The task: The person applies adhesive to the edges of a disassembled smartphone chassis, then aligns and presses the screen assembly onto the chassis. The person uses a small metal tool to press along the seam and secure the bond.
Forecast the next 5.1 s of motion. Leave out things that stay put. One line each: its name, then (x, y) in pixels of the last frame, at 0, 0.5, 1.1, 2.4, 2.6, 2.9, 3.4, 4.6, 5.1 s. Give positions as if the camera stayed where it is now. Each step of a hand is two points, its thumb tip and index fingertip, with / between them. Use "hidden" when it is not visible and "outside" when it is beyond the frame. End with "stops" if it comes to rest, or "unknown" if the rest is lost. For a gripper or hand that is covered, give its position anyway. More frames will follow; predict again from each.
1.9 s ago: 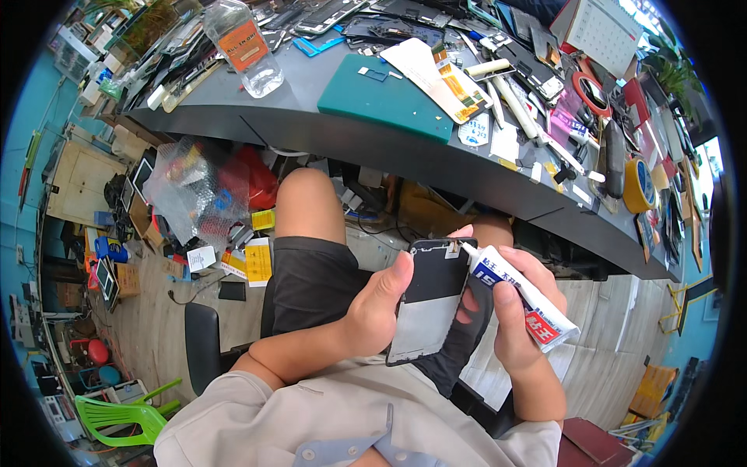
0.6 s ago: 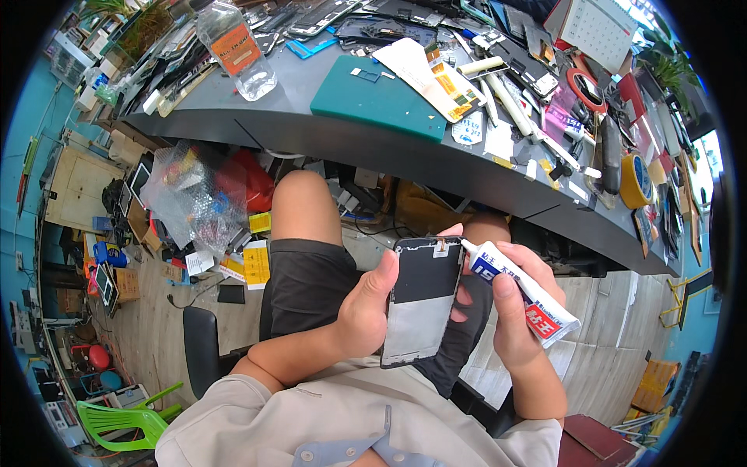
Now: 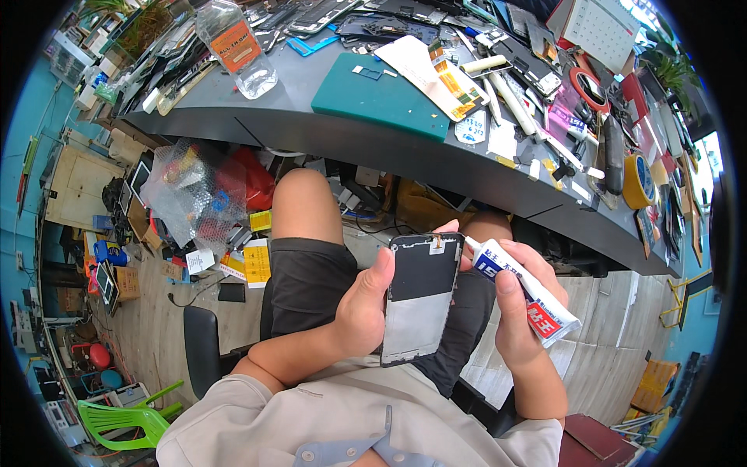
black and silver smartphone chassis: (420, 297) (416, 297) (418, 297) (417, 297) (416, 297) (418, 296) (416, 293) (408, 286) (400, 279)
white adhesive tube with blue and red label: (523, 291) (507, 297) (506, 304) (506, 302) (504, 302) (502, 302) (492, 304) (483, 309) (477, 313)
left hand: (380, 241)/(452, 236) (369, 244)/(432, 219) (368, 245)/(439, 225) (368, 241)/(438, 222) (367, 242)/(438, 223) (368, 242)/(437, 222) (366, 240)/(436, 219) (349, 233)/(426, 209) (334, 226)/(412, 200)
right hand: (495, 275)/(502, 244) (478, 279)/(495, 250) (472, 288)/(497, 254) (472, 286)/(497, 255) unknown

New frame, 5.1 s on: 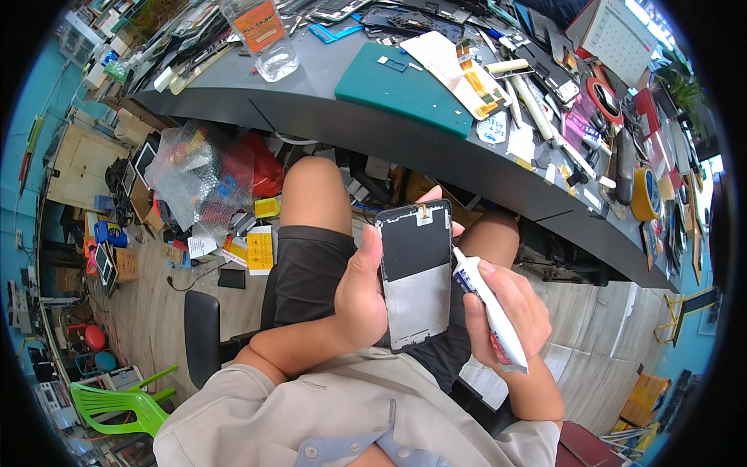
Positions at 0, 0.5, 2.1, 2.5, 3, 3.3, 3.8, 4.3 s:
black and silver smartphone chassis: (417, 273) (410, 266) (371, 238) (362, 228) (353, 223) (344, 219) (335, 222) (323, 240)
white adhesive tube with blue and red label: (490, 311) (485, 312) (469, 326) stops
left hand: (356, 215)/(431, 194) (346, 209)/(424, 185) (289, 193)/(368, 153) (283, 187)/(354, 141) (269, 185)/(341, 138) (259, 186)/(331, 134) (237, 201)/(312, 134) (205, 264)/(276, 152)
right hand: (461, 291)/(486, 263) (458, 294)/(480, 266) (445, 308)/(459, 282) stops

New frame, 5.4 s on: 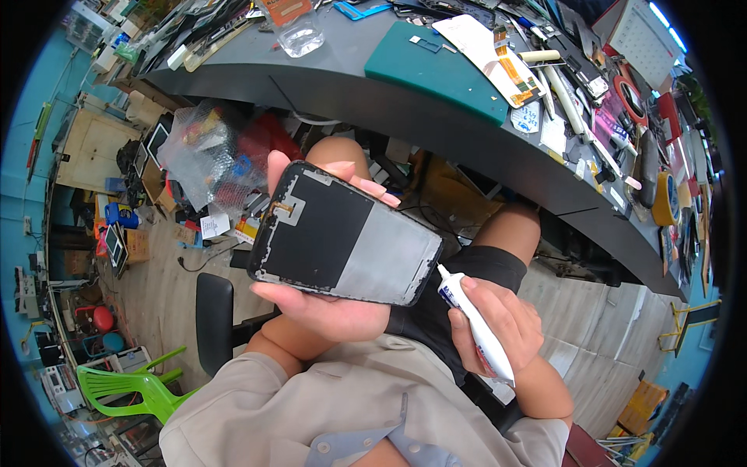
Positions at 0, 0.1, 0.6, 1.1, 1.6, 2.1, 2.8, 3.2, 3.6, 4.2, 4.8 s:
black and silver smartphone chassis: (347, 235) (346, 232) (345, 226) (341, 224) (338, 222) (359, 210) (432, 273) (433, 280) (438, 273) (446, 269) (451, 284)
white adhesive tube with blue and red label: (477, 325) (477, 325) (470, 330) (463, 333) (460, 338) (493, 321) (497, 314) (496, 310) (496, 303) (510, 288) (521, 286)
left hand: (229, 305)/(265, 154) (228, 305)/(266, 153) (230, 299)/(262, 146) (233, 311)/(252, 150) (235, 308)/(252, 148) (254, 239)/(310, 127) (375, 225)/(440, 196) (377, 230)/(441, 206) (391, 221)/(444, 209) (407, 223)/(460, 212) (419, 244)/(471, 226)
right hand: (452, 304)/(470, 279) (451, 305)/(469, 279) (446, 310)/(461, 284) (438, 316)/(452, 289) (433, 320)/(447, 292) (456, 320)/(462, 285) (462, 316)/(474, 271) (460, 310)/(474, 268) (459, 308)/(478, 266) (479, 293)/(488, 254) (498, 279)/(501, 242)

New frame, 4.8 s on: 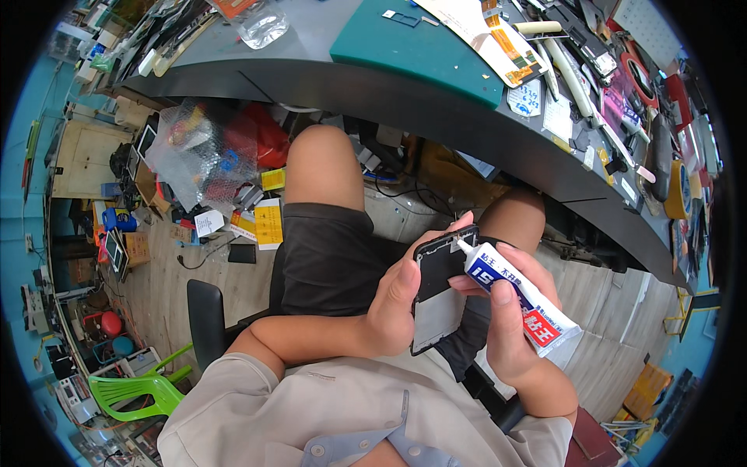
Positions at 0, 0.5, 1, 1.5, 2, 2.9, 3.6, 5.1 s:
white adhesive tube with blue and red label: (519, 294) (520, 294) (519, 295) (517, 296) (517, 297) (514, 300) (511, 301) (509, 306)
right hand: (494, 287)/(498, 244) (499, 292)/(499, 242) (496, 287)/(496, 245) (494, 289)/(494, 245) (491, 294)/(492, 247) (486, 290)/(488, 254) (481, 293)/(484, 258) (477, 298)/(484, 260)

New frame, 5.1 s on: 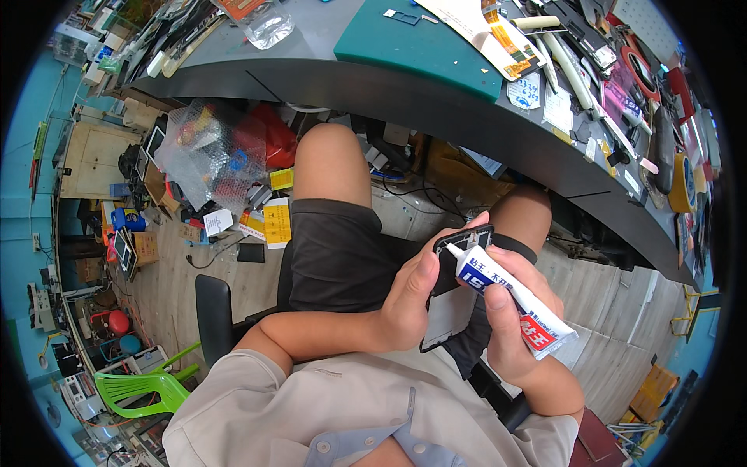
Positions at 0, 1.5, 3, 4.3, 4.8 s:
black and silver smartphone chassis: (453, 290) (453, 291) (451, 288) (446, 279) (443, 270)
white adhesive tube with blue and red label: (512, 298) (506, 299) (493, 304) (470, 318) (464, 320)
left hand: (425, 246)/(477, 222) (413, 243)/(470, 217) (408, 234)/(476, 220) (378, 221)/(458, 197) (368, 212)/(454, 188)
right hand: (480, 289)/(487, 252) (473, 291)/(481, 252) (460, 294)/(474, 260) (442, 302)/(456, 269) (437, 305)/(447, 273)

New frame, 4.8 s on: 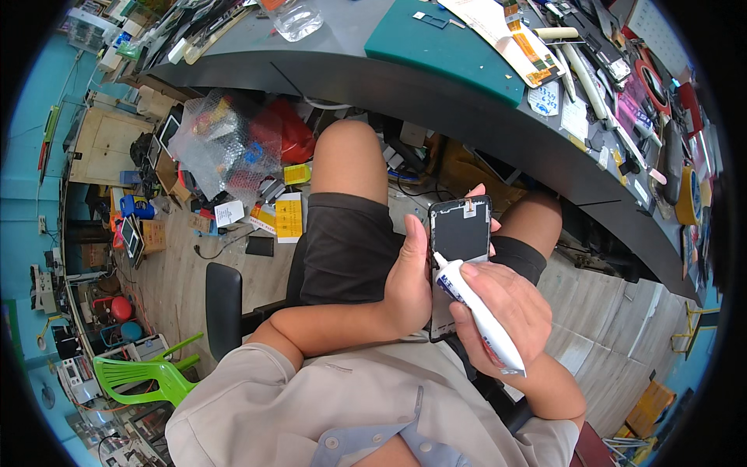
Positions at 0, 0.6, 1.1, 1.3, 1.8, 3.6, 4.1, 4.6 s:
black and silver smartphone chassis: (460, 267) (455, 254) (449, 244) (445, 239) (440, 230) (422, 209) (432, 211) hidden
white adhesive tube with blue and red label: (480, 315) (475, 318) (471, 319) (469, 320) (464, 323) (471, 329) (461, 326) (460, 326)
left hand: (391, 205)/(472, 188) (400, 196)/(466, 179) (396, 185)/(460, 169) (394, 182)/(457, 163) (387, 175)/(451, 153) (371, 156)/(431, 137) (380, 158)/(444, 141) unknown
right hand: (452, 300)/(467, 268) (447, 304)/(459, 271) (443, 304)/(453, 273) (440, 307)/(450, 276) (436, 309)/(445, 281) (440, 317)/(452, 285) (431, 315)/(440, 284) (431, 315)/(440, 285)

